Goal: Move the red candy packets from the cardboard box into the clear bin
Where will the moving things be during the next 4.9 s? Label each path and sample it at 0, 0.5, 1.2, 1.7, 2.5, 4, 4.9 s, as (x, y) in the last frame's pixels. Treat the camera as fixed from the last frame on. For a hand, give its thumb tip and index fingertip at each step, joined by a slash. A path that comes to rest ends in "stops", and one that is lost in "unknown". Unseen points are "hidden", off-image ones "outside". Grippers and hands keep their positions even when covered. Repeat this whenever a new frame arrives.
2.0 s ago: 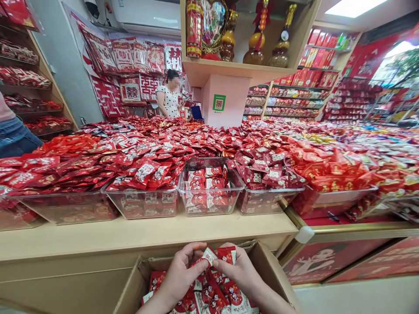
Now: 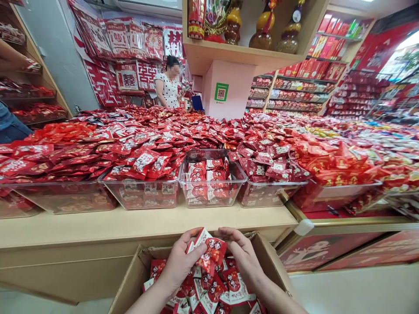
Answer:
red and white candy packet: (216, 249) (217, 253) (217, 185) (196, 160) (192, 164) stops
red and white candy packet: (202, 249) (202, 261) (189, 252) (191, 256) (194, 262) hidden hidden
left hand: (206, 244)/(204, 229) (213, 260)/(215, 254) (201, 251)/(203, 250) unknown
right hand: (225, 241)/(219, 232) (210, 259)/(209, 250) (219, 194)/(218, 185) (193, 161)/(199, 151) (192, 164)/(195, 163) (191, 169)/(191, 165) (192, 170)/(195, 168)

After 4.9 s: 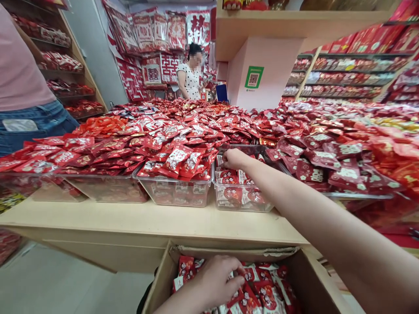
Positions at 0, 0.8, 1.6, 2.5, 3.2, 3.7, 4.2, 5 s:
red and white candy packet: hidden (227, 265) (245, 253) (247, 263) hidden hidden hidden hidden
left hand: (242, 282)/(248, 278) (240, 273)/(241, 260) (237, 248)/(235, 242) (232, 245)/(238, 254) (234, 256)/(238, 265) (234, 261)/(238, 264) (234, 269)/(239, 268) unknown
right hand: (222, 166)/(224, 164) (238, 245)/(242, 252) (256, 261)/(254, 259) (260, 276)/(250, 264) (241, 162)/(238, 166) (234, 161)/(229, 161) (226, 159)/(227, 161) (235, 287)/(228, 272)

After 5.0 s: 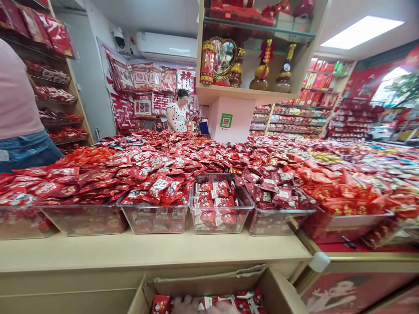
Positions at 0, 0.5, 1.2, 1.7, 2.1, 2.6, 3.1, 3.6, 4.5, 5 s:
red and white candy packet: hidden hidden hidden hidden (237, 280) (221, 288) (222, 283) (220, 271) (207, 189) (207, 190)
red and white candy packet: hidden hidden (215, 288) (206, 289) (203, 272) (205, 273) (201, 272) (196, 264) (197, 273) (199, 273)

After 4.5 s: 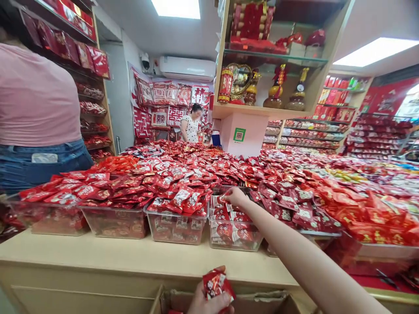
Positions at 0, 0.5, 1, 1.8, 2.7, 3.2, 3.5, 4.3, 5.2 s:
red and white candy packet: hidden hidden hidden hidden (236, 291) (238, 284) (241, 283) (243, 291) (223, 200)
red and white candy packet: (216, 284) (218, 285) (219, 283) (219, 286) (223, 304) (224, 295) (227, 289) (227, 302) (222, 297)
left hand: (227, 290)/(221, 263) (231, 292)/(224, 268) (232, 293)/(225, 267) (233, 297)/(229, 277) (240, 303)/(237, 296) (236, 287)/(238, 290) (238, 288)/(240, 292) (239, 298)/(244, 302) (230, 291)/(230, 288)
right hand: (224, 196)/(226, 195) (223, 200)/(227, 200) (222, 199)/(227, 201) (223, 201)/(222, 205) (238, 290)/(239, 286) (245, 277)/(243, 285) (247, 274)/(246, 287) (245, 300)/(241, 288) (229, 197)/(229, 198)

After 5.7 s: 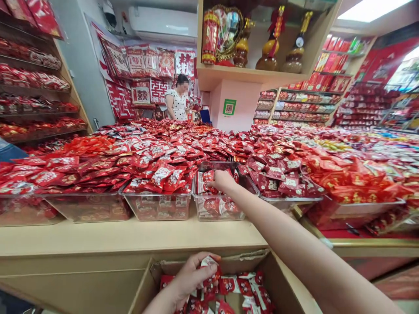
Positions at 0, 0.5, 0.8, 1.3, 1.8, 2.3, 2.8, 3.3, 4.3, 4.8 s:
red and white candy packet: hidden (211, 267) (218, 271) (224, 263) (218, 266) (227, 268) (222, 267) (224, 258) (219, 179) (223, 178)
red and white candy packet: (209, 266) (204, 280) (211, 283) (205, 256) (207, 252) (206, 255) (203, 256) (204, 254) (203, 260) (205, 261)
left hand: (217, 264)/(218, 259) (213, 262)/(216, 252) (221, 269)/(224, 254) (218, 257)/(216, 252) (214, 254)/(216, 253) (221, 263)/(217, 250) (217, 260)/(214, 248) (218, 259)/(214, 250) (208, 249)/(214, 255) (205, 250)/(214, 263)
right hand: (208, 186)/(213, 181) (208, 214)/(210, 216) (218, 293)/(219, 265) (229, 259)/(231, 259) (228, 276)/(223, 271) (228, 266)/(230, 266) (227, 266)/(226, 266) (230, 265)/(230, 258) (218, 189)/(216, 185) (215, 194)/(220, 192)

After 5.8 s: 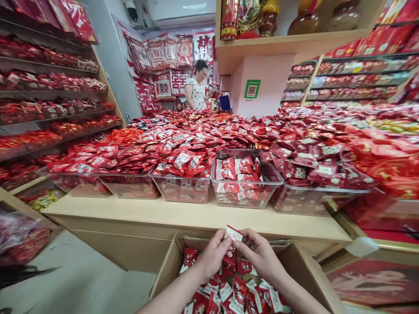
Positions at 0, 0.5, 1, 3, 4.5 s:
red and white candy packet: (231, 242) (232, 242) (252, 168) (248, 175) (248, 175)
handful of red and white candy packets: hidden hidden hidden (232, 273) (243, 249)
left hand: (232, 237)/(239, 237) (231, 235)/(235, 240) (239, 277)/(246, 278) (223, 286)/(230, 272) (245, 262)/(242, 253)
right hand: (237, 242)/(235, 241) (235, 249)/(233, 239) (254, 171)/(247, 166) (243, 280)/(239, 273) (244, 248)/(247, 246)

